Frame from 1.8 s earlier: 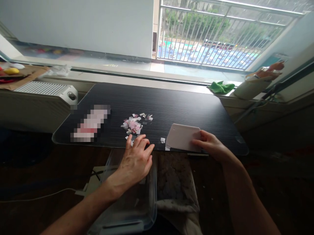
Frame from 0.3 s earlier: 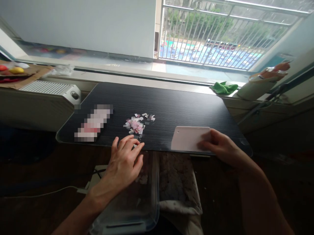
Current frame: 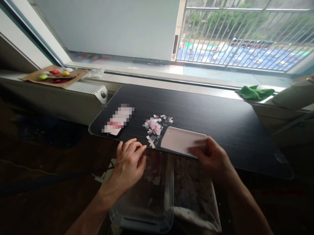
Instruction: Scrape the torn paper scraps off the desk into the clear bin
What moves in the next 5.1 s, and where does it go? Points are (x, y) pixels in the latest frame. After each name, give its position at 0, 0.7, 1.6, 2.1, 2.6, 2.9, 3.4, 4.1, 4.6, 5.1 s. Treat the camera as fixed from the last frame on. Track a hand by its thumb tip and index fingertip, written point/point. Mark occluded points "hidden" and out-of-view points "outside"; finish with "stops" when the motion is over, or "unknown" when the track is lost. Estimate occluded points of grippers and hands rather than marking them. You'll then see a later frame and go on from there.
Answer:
pale pink plastic scraper: (184, 142) (167, 137) (183, 135) (185, 134) (171, 131) (164, 135) (170, 139) (183, 139) (187, 141) (206, 143)
left hand: (142, 155)/(147, 148) (140, 155)/(145, 147) (141, 154)/(147, 147) (146, 154)/(152, 147) (146, 153)/(150, 145) (139, 151)/(143, 144) (145, 152)/(150, 146) (144, 146)/(148, 139) (147, 152)/(152, 145) (158, 152)/(168, 141)
right hand: (192, 148)/(195, 147) (178, 142)/(177, 140) (193, 140)/(191, 137) (194, 140)/(193, 136) (182, 137)/(181, 134) (175, 139)/(175, 138) (182, 145)/(182, 143) (192, 147)/(192, 144) (197, 148)/(196, 144) (213, 150)/(215, 148)

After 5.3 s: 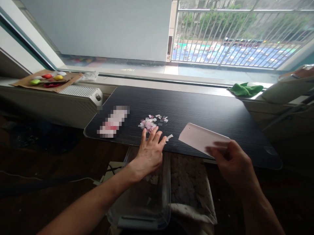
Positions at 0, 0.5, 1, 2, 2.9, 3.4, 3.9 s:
pale pink plastic scraper: (205, 140) (215, 141) (205, 140) (167, 143) (202, 127) (194, 139) (207, 139)
left hand: (159, 150)/(166, 138) (146, 141)/(151, 139) (142, 141)/(142, 142) (140, 151)/(143, 152) (157, 151)/(162, 146) (170, 154)/(174, 149) (164, 162)/(171, 156)
right hand: (210, 147)/(213, 145) (217, 148)/(222, 146) (209, 147)/(213, 145) (174, 148)/(175, 146) (207, 135)/(210, 133) (203, 144)/(202, 139) (214, 145)/(215, 142)

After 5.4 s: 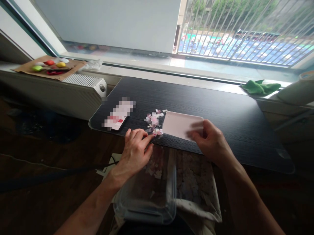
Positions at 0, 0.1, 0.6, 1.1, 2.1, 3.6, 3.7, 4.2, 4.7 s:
pale pink plastic scraper: (183, 126) (186, 127) (184, 125) (185, 126) (191, 130) (177, 138) (177, 138) (181, 130) (177, 129)
right hand: (192, 133)/(194, 131) (192, 133)/(194, 130) (191, 133)/(193, 131) (192, 132)/(194, 130) (197, 137)/(199, 134) (185, 142)/(185, 139) (186, 141)/(186, 138) (186, 136)/(189, 134) (185, 135)/(188, 134)

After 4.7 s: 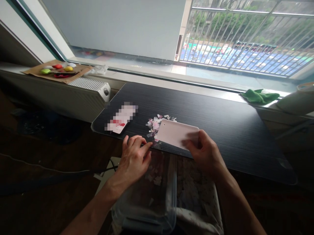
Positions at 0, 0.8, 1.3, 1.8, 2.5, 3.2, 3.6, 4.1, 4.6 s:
pale pink plastic scraper: (178, 134) (174, 137) (171, 139) (192, 134) (194, 134) (208, 139) (206, 144) (206, 145) (218, 148)
left hand: (148, 151)/(152, 145) (144, 152)/(148, 146) (145, 152)/(149, 147) (147, 152)/(152, 146) (152, 150)/(157, 145) (158, 151)/(163, 146) (174, 154)/(177, 148) (173, 154)/(178, 147) (166, 154)/(170, 147)
right hand: (186, 141)/(189, 140) (181, 143)/(186, 144) (180, 144)/(185, 145) (196, 142)/(199, 139) (201, 142)/(204, 140) (216, 148)/(219, 146) (213, 151)/(217, 151) (216, 154)/(220, 155) (224, 155)/(229, 155)

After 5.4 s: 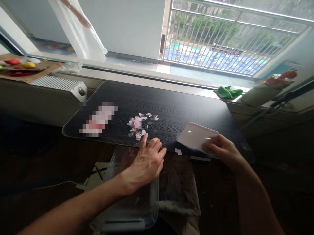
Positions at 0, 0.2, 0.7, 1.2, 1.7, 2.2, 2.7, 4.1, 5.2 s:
pale pink plastic scraper: (196, 141) (196, 141) (200, 148) (165, 128) (166, 127) (162, 126) (163, 126) (189, 135) (188, 135)
left hand: (162, 158)/(166, 150) (167, 159)/(172, 152) (155, 165)/(161, 157) (132, 149)/(137, 141) (136, 149)/(143, 140) (138, 149)/(143, 139) (135, 149)/(138, 141) (137, 151)/(142, 143) (142, 151)/(146, 144)

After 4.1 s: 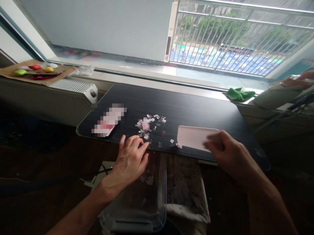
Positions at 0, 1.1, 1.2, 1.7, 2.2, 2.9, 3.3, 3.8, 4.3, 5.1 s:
pale pink plastic scraper: (198, 138) (196, 138) (197, 140) (191, 137) (199, 144) (174, 133) (168, 139) (170, 134) (171, 135) (172, 131)
left hand: (145, 152)/(149, 145) (150, 153)/(153, 145) (150, 153)/(154, 146) (150, 153)/(154, 145) (152, 153)/(156, 146) (148, 151)/(154, 146) (142, 151)/(146, 144) (142, 151)/(146, 145) (140, 149)/(145, 145) (140, 148)/(145, 143)
right hand: (205, 143)/(207, 141) (205, 143)/(205, 139) (206, 145)/(205, 141) (201, 142)/(201, 138) (210, 149)/(210, 146) (182, 137)/(184, 136) (177, 142)/(179, 141) (177, 140)/(178, 137) (177, 141)/(180, 140) (177, 136)/(182, 137)

